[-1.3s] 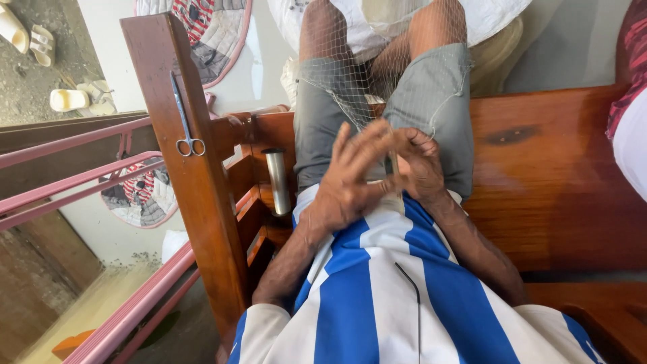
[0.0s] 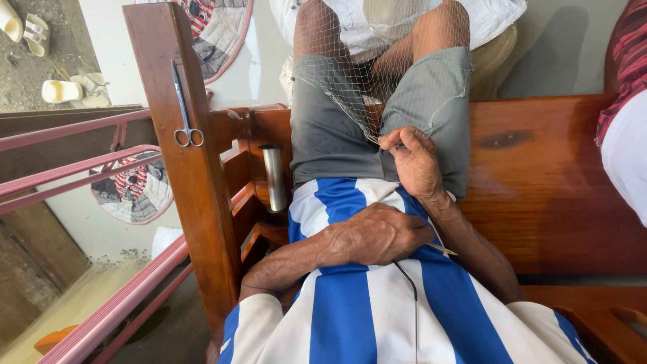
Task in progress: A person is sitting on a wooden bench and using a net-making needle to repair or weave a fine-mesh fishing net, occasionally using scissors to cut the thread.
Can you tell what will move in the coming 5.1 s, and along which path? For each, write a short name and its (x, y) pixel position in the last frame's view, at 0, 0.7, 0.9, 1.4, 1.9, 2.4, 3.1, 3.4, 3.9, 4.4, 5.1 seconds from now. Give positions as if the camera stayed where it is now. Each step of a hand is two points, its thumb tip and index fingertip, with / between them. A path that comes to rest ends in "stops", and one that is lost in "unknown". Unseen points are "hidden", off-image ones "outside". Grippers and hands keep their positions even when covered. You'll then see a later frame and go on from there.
wooden netting needle: (437, 247) (451, 241) (454, 241) (459, 231) (434, 215) (469, 221) (393, 123) (395, 120) (393, 119) (408, 120) (400, 127)
fine-mesh fishing net: (376, 81) (361, 78) (359, 77) (368, 80) (384, 75) (382, 73) (382, 67) (384, 67) (386, 67) (386, 64) (383, 68)
left hand: (415, 238)/(414, 240) (448, 246)/(427, 238) (442, 245)/(421, 236) (447, 232)/(437, 228) (426, 218)/(424, 214) (457, 179)/(456, 178) (390, 114)/(377, 122) (390, 109)/(378, 119) (388, 107)/(374, 119) (402, 126)/(403, 98) (403, 142)/(410, 138)
right hand: (407, 132)/(392, 137) (411, 122)/(388, 131) (392, 129)/(386, 140) (416, 120)/(394, 122) (422, 128)/(396, 127) (402, 133)/(399, 121) (415, 127)/(408, 126) (413, 127)/(406, 127) (410, 127)/(402, 129) (405, 129)/(400, 125) (403, 128)/(398, 129)

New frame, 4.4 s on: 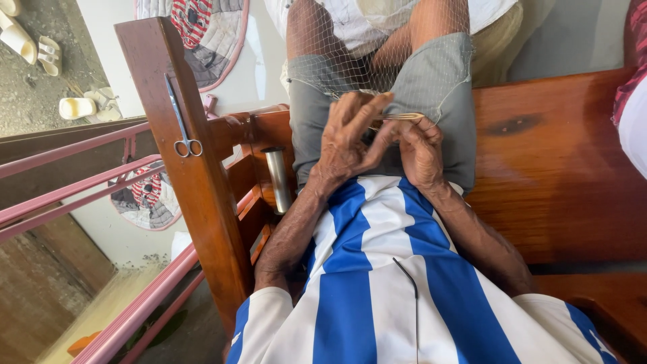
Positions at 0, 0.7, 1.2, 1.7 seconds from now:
wooden netting needle: (400, 117) (388, 128) (361, 128) (331, 128)
left hand: (395, 124)/(393, 96) (393, 142)/(400, 138) (330, 137)/(335, 130) (356, 145)/(378, 142)

